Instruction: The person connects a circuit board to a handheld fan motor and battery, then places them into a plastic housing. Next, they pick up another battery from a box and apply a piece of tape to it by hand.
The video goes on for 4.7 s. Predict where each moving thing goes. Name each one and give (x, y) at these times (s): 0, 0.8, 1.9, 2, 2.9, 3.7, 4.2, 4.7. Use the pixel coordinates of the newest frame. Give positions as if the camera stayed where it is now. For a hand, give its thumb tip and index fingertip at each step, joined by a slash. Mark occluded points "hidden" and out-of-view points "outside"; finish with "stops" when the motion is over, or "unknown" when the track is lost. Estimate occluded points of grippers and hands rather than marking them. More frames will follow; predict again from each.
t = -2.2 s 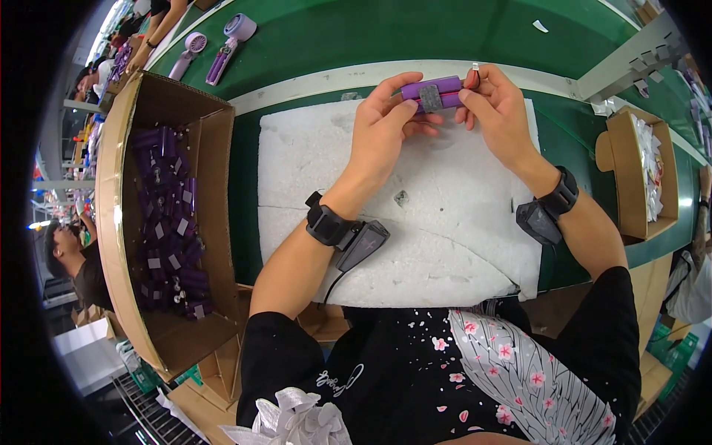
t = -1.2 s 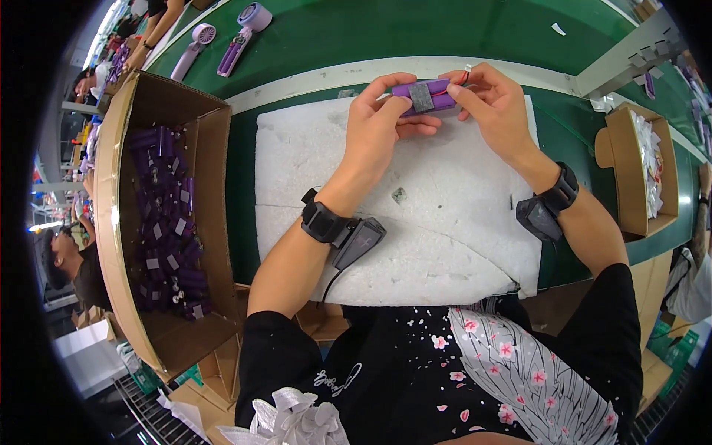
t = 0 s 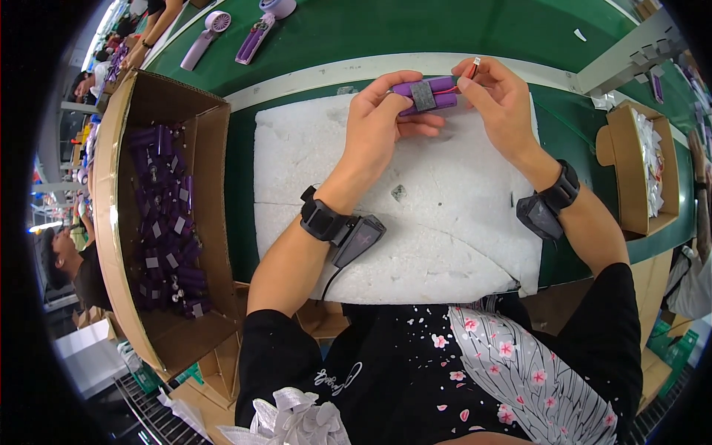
left hand: (404, 100)/(421, 78) (391, 93)/(409, 76) (404, 95)/(424, 81) (404, 96)/(424, 82) (409, 102)/(429, 85) (394, 95)/(414, 79) stops
right hand: (462, 83)/(458, 79) (457, 85)/(458, 83) (452, 92)/(445, 91) (450, 93)/(445, 93) (463, 87)/(464, 70) (463, 80)/(460, 71) (458, 88)/(456, 81) (452, 92)/(448, 85)

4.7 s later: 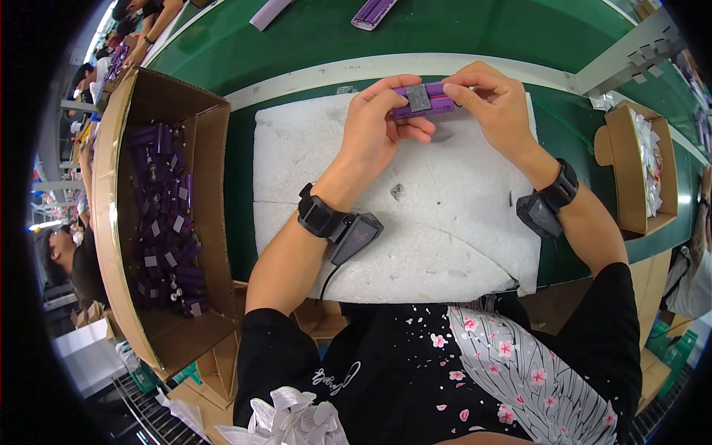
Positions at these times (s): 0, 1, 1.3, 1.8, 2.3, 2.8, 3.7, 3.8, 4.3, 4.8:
right hand: (452, 91)/(447, 85) (456, 84)/(450, 75) (455, 87)/(450, 79) (454, 92)/(442, 84) (454, 89)/(443, 80) (450, 87)/(447, 79) (477, 66)/(471, 66) (475, 67)/(470, 66) (468, 70)/(467, 69) (468, 68)/(471, 68)

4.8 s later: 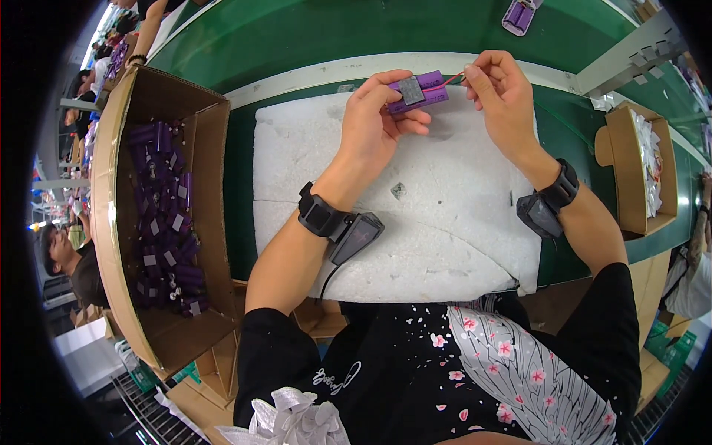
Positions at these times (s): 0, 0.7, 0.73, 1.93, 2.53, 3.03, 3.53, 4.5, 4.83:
right hand: (470, 67)/(472, 67) (469, 69)/(471, 58) (466, 71)/(468, 57) (457, 96)/(456, 87) (465, 82)/(461, 71) (461, 84)/(459, 68) (461, 89)/(456, 76) (459, 88)/(454, 76) (461, 82)/(462, 69)

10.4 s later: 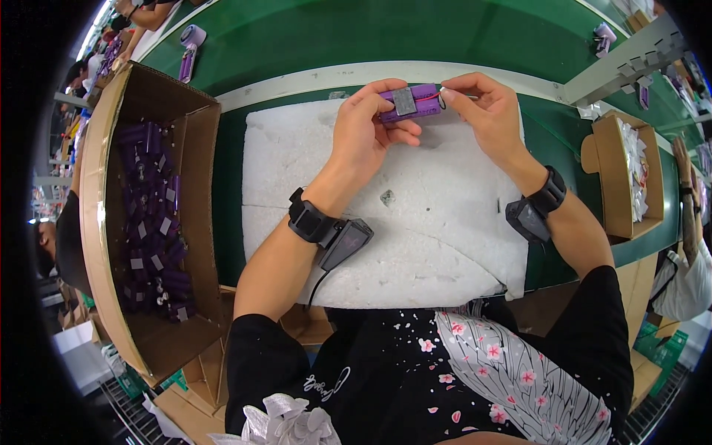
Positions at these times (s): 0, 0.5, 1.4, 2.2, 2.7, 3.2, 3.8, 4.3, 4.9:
right hand: (446, 94)/(442, 86) (444, 100)/(439, 93) (444, 94)/(437, 83) (441, 93)/(438, 90) (445, 91)/(445, 92) (455, 83)/(451, 88) (471, 75)/(464, 79) (473, 74)/(467, 76) (445, 96)/(445, 92)

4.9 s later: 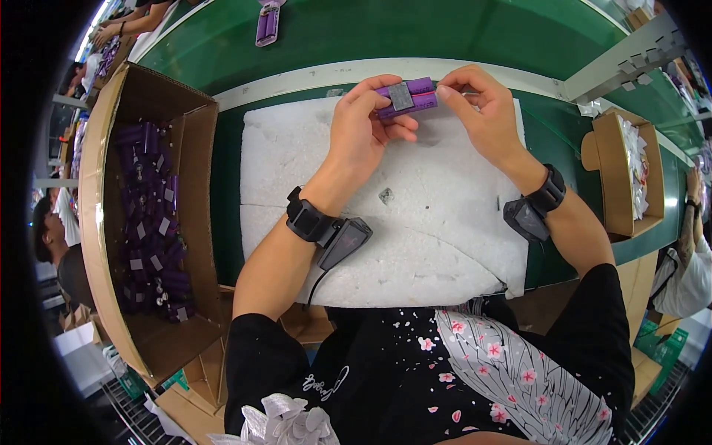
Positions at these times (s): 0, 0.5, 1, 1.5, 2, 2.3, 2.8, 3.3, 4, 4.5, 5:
right hand: (444, 93)/(444, 88) (444, 93)/(446, 88) (441, 99)/(443, 94) (444, 92)/(446, 68) (443, 95)/(444, 73) (441, 96)/(442, 74) (447, 85)/(448, 74) (448, 86)/(450, 81) (440, 97)/(442, 95) (450, 81)/(444, 77) (451, 86)/(447, 76)

